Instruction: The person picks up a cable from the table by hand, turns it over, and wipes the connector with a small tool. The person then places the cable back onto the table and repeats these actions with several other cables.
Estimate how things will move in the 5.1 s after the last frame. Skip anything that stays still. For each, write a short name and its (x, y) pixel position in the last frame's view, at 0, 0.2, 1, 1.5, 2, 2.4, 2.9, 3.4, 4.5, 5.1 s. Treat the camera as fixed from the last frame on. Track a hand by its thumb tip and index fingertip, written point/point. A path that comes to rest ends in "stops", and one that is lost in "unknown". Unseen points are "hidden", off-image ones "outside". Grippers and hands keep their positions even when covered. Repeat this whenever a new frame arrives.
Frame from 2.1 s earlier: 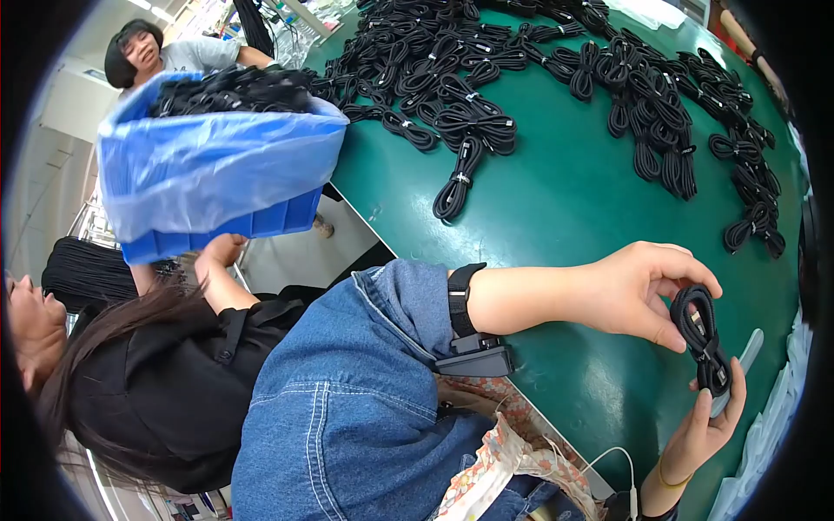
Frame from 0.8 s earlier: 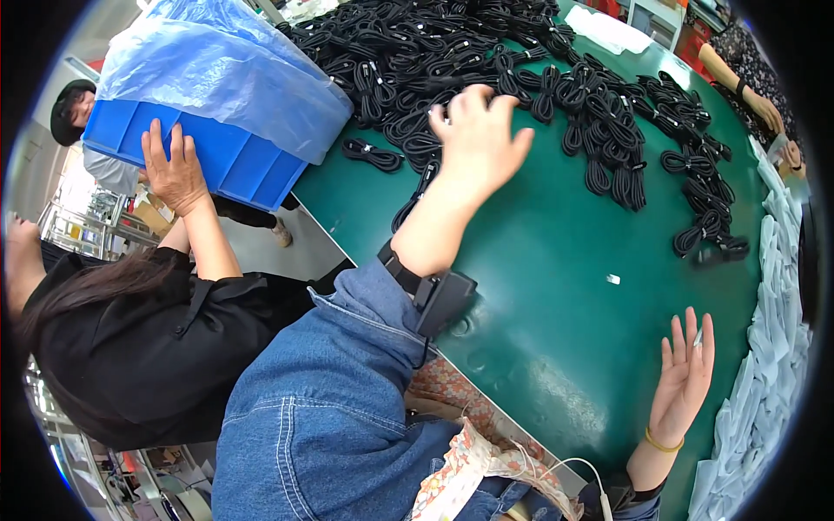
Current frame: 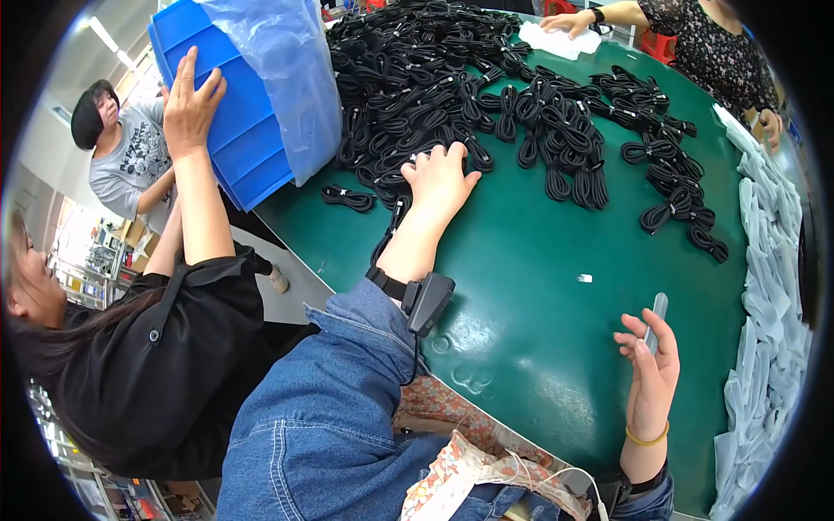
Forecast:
small translucent grey tool: (655, 322) (659, 324) (661, 317) (665, 312) (662, 308) (674, 305) (692, 298) (684, 288) (675, 288) (672, 291)
coiled black braided cable: hidden hidden (456, 131) (506, 138) (548, 183) (593, 264) (586, 323) (583, 328) (726, 218) (726, 218)
left hand: (471, 176)/(459, 156) (468, 176)/(458, 159) (462, 128)/(455, 119) (495, 133)/(489, 122) (543, 172)/(539, 155) (565, 202)/(575, 200) (558, 195)/(586, 207) (569, 202)/(590, 215) (458, 167)/(473, 146) (477, 146)/(470, 121)
right hand: (644, 342)/(647, 311) (646, 346)/(648, 314) (649, 340)/(648, 310) (651, 337)/(650, 307) (648, 335)/(648, 305) (653, 331)/(666, 289) (673, 338)/(686, 292) (681, 328)/(677, 293) (687, 306)/(669, 278) (683, 309)/(665, 282)

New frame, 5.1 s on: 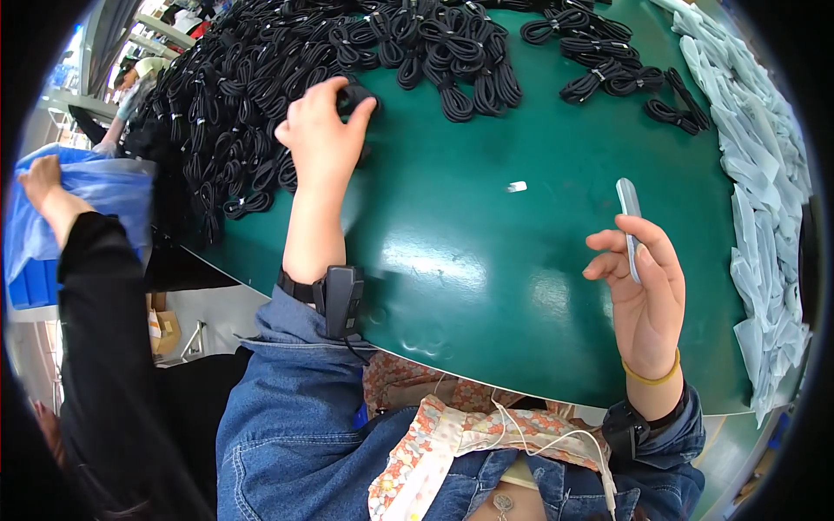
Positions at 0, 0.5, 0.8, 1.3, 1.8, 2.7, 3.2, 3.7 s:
small translucent grey tool: (632, 229) (642, 231) (646, 229) (644, 227) (650, 226) (574, 265) (656, 214) (651, 225)
coiled black braided cable: (349, 100) (559, 216) (564, 219) (570, 234) (543, 238) (528, 334) (652, 76) (652, 76)
coiled black braided cable: hidden hidden hidden hidden hidden hidden (352, 145) (365, 113)
left hand: (366, 108)/(346, 85) (461, 190)/(490, 130) (471, 220)/(499, 144) (497, 238)/(511, 192) (487, 250)/(488, 270) (376, 126)/(378, 83) (345, 165)/(345, 132) (377, 129)/(370, 98)
right hand: (647, 250)/(623, 218) (614, 294)/(627, 219) (632, 289)/(635, 210) (637, 309)/(623, 238) (612, 306)/(620, 238) (570, 334)/(552, 309) (671, 237)/(648, 188) (653, 261)/(633, 209)

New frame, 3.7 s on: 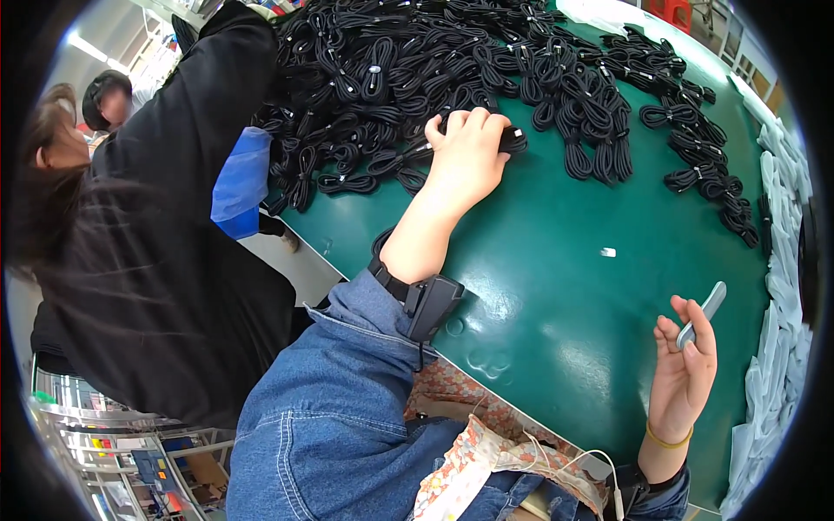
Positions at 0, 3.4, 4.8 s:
small translucent grey tool: (701, 315) (702, 310) (681, 307)
coiled black braided cable: (495, 138) (524, 129) (630, 321)
left hand: (500, 157)/(505, 127) (536, 153)/(530, 113) (609, 293)/(583, 296)
right hand: (695, 344)/(691, 298) (684, 350)/(683, 306) (672, 357)/(663, 324)

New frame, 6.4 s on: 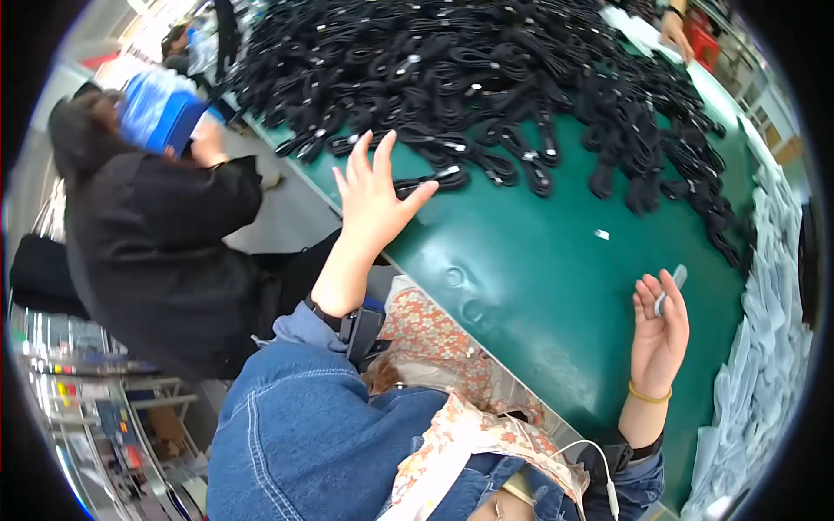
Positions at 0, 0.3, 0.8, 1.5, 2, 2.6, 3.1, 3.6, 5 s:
small translucent grey tool: (670, 290) (655, 281) (654, 282) (695, 286) (691, 289) (700, 290) (660, 281) (648, 274) (686, 296)
coiled black braided cable: (430, 184) (430, 184) (513, 207) (629, 281) (623, 297) (625, 291) (630, 284) (628, 276) (622, 293)
left hand: (427, 183)/(398, 143) (413, 192)/(379, 157) (495, 216)/(484, 180) (604, 292)/(624, 249) (605, 308)/(618, 269) (607, 310)/(628, 254) (626, 257)/(637, 236) (615, 216)/(636, 218) (618, 239)/(617, 265)
right hand: (665, 299)/(653, 267) (657, 291)/(646, 262) (658, 298)/(644, 270) (654, 328)/(680, 280) (654, 349)/(674, 294) (663, 335)/(681, 296) (685, 317)/(649, 316) (670, 304)/(639, 312) (664, 324)/(675, 290)

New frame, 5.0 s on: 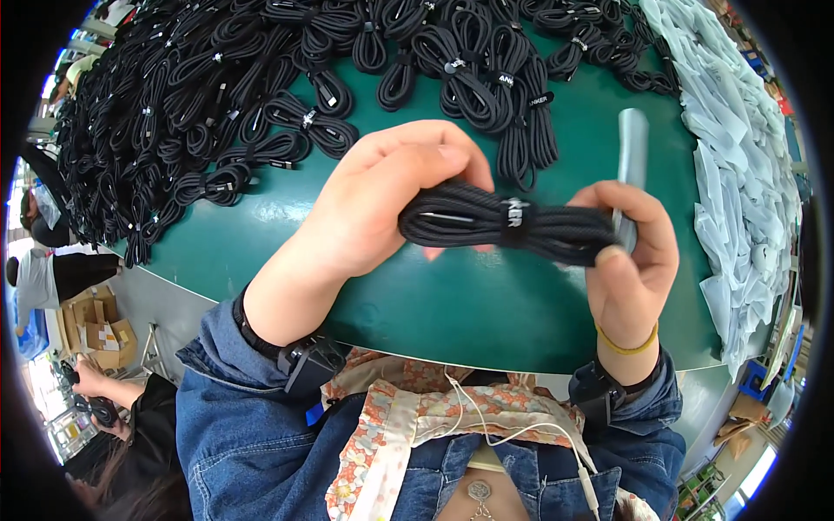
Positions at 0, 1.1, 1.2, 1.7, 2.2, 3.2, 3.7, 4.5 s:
small translucent grey tool: (629, 180) (558, 173) (559, 178) (561, 164) (565, 162) (693, 193) (532, 235) (664, 168)
coiled black braided cable: (511, 224) (516, 178) (515, 177) (517, 182) (526, 184) (549, 215) (489, 323) hidden
left hand: (450, 147)/(482, 183) (427, 144)/(478, 81) (425, 133)/(477, 77) (420, 136)/(480, 76) (422, 121)/(479, 80) (487, 254)/(419, 193) (369, 72)/(361, 60) (480, 186)/(472, 96)
right hand: (609, 241)/(607, 176) (610, 216)/(576, 190) (605, 218)/(571, 192) (613, 242)/(577, 202) (627, 256)/(591, 202) (611, 310)/(666, 184) (530, 306)/(535, 249) (623, 217)/(646, 140)

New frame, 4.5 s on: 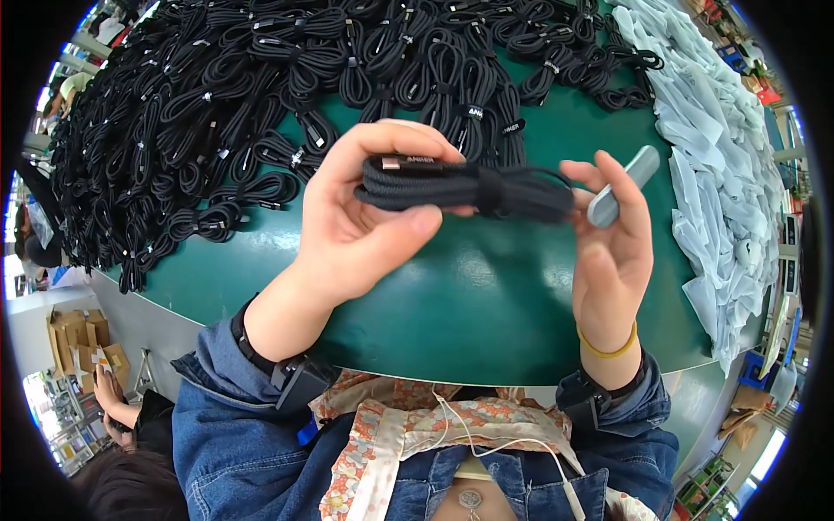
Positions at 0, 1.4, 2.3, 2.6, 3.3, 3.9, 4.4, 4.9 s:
small translucent grey tool: (623, 186) (570, 194) (617, 206) (618, 196) (590, 186) (604, 192) (621, 200) (640, 217)
coiled black braided cable: (469, 188) (483, 249) (623, 57) hidden hidden hidden hidden hidden
coiled black braided cable: (476, 111) (476, 111) (476, 111) (458, 129) (495, 202) (498, 204) (492, 207) (492, 213)
left hand: (443, 222)/(434, 140) (450, 244)/(467, 206) (450, 183)/(453, 156) (445, 167)/(445, 147) (381, 142)/(436, 172) (361, 133)/(440, 149) (433, 205)/(440, 167) (444, 274)/(421, 203)
right hand: (583, 238)/(606, 161) (617, 242)/(576, 241) (639, 221)/(607, 175) (603, 244)/(598, 181) (578, 255)/(567, 204) (586, 271)/(580, 210) (594, 242)/(599, 194) (582, 261)/(628, 199)

